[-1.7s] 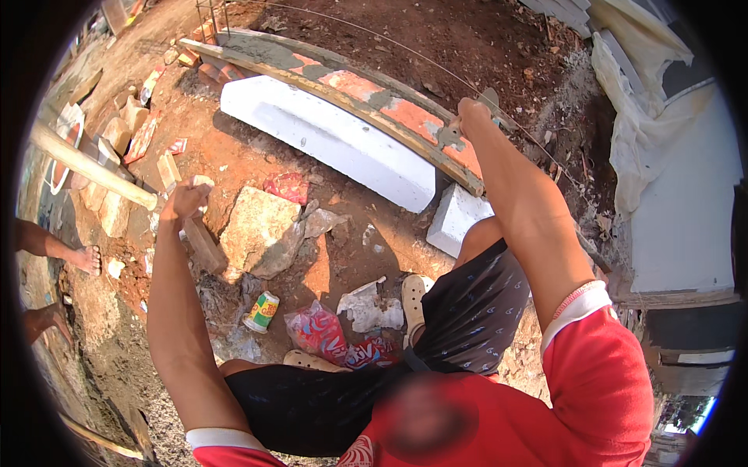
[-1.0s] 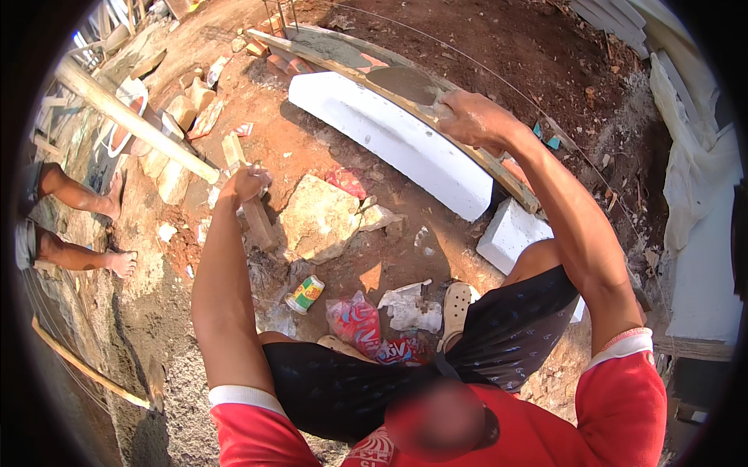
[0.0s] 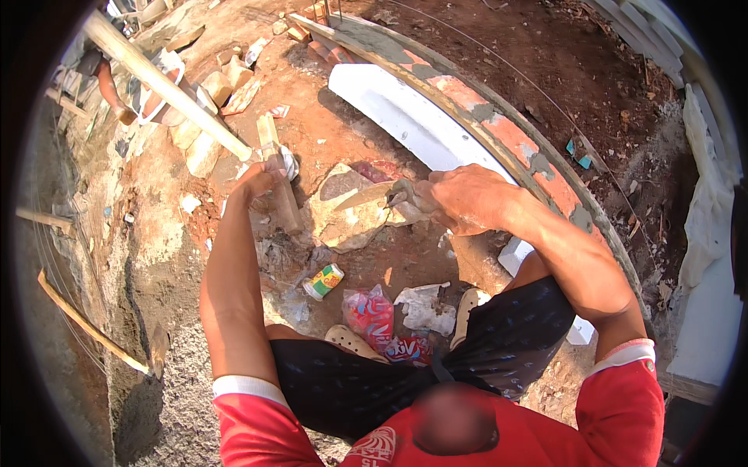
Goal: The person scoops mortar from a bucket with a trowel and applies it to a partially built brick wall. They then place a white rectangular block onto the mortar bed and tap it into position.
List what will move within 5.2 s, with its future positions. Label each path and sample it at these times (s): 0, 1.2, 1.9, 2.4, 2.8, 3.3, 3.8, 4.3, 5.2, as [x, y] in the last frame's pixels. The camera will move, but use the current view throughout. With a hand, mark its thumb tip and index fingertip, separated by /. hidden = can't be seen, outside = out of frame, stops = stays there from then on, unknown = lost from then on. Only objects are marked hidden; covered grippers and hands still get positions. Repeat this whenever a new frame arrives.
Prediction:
metal trowel with wooden handle: [380, 193] [389, 201] [392, 199] [392, 199] [394, 199] [391, 199] [387, 199] stops
left hand: [285, 172]/[282, 172] [284, 179]/[280, 178] [291, 189]/[290, 191] [291, 187]/[293, 189] [289, 187]/[292, 186] [284, 186]/[285, 185] [273, 182]/[270, 183] [271, 161]/[260, 171] [273, 168]/[268, 178]
right hand: [448, 216]/[441, 195] [457, 214]/[441, 195] [451, 217]/[444, 197] [459, 220]/[446, 198] [457, 223]/[447, 199] [445, 220]/[446, 209] [438, 223]/[432, 211] [433, 217]/[427, 206] [441, 217]/[433, 208]

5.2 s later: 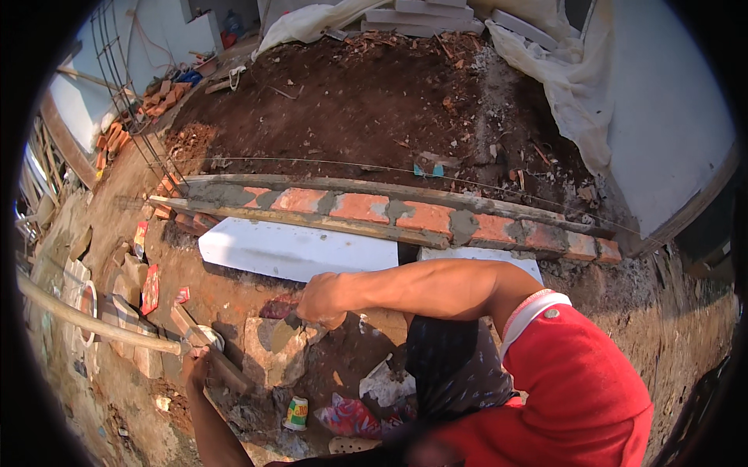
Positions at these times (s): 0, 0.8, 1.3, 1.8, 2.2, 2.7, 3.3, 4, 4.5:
metal trowel with wooden handle: [286, 328] [283, 321] [282, 318] [276, 314] [270, 310] [257, 298] [253, 284] stops
left hand: [205, 347]/[206, 357] [218, 338]/[211, 343] [219, 339]/[213, 343] [221, 338]/[215, 341] [221, 341]/[215, 343] [211, 350]/[211, 354] [205, 351]/[204, 356] stops
right hand: [335, 320]/[326, 316] [334, 308]/[317, 296] [332, 305]/[317, 295] [328, 304]/[312, 294] [321, 303]/[307, 292] [311, 302]/[298, 289] [299, 294]/[293, 292] stops

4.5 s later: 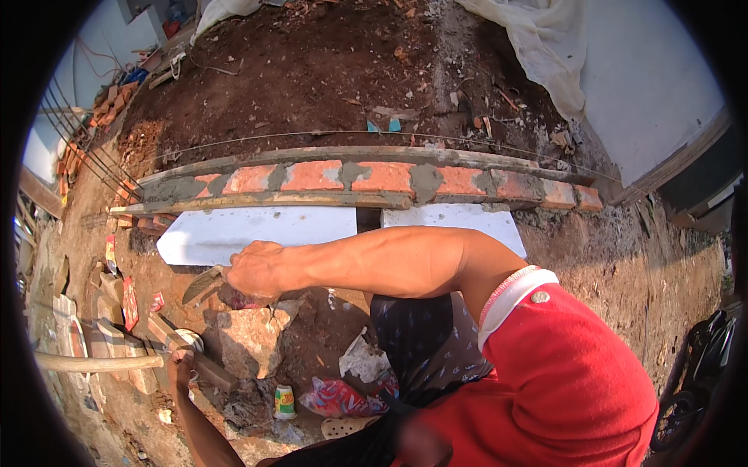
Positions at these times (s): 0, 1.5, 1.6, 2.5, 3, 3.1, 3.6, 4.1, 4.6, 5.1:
metal trowel with wooden handle: [209, 279] [204, 283] [204, 282] [186, 302] [186, 304] [185, 304] [184, 302] [186, 301] [189, 295] [199, 274]
left hand: [188, 351]/[187, 357] [193, 355]/[193, 358] [195, 356]/[195, 358] [201, 342]/[195, 344] [201, 342]/[195, 344] [202, 343]/[196, 345] [202, 341]/[198, 344] [201, 343]/[196, 345] [200, 342]/[195, 347] [193, 350]/[193, 354]
right hand: [255, 285]/[249, 281] [259, 281]/[249, 267] [261, 282]/[251, 266] [255, 272]/[243, 259] [255, 272]/[242, 263] [255, 271]/[243, 260] [255, 272]/[243, 260] [256, 271]/[242, 257] [258, 271]/[245, 256] [254, 271]/[251, 250]

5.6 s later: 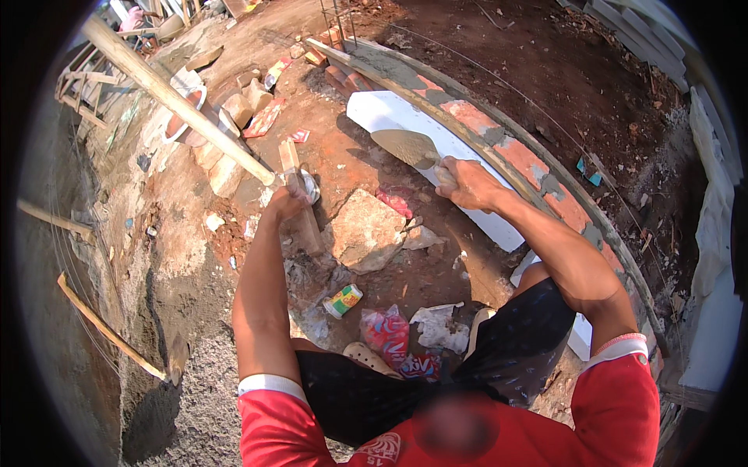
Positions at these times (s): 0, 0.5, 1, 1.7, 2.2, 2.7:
metal trowel with wooden handle: [415, 151] [388, 181] [361, 201] [370, 192] stops
left hand: [309, 199]/[302, 202] [315, 192]/[309, 193] [328, 173]/[317, 176] outside outside outside
right hand: [441, 189]/[443, 166] [418, 209]/[425, 190] [388, 240]/[398, 224] [599, 370]/[602, 352] [649, 335]/[646, 330] [625, 369]/[620, 369]

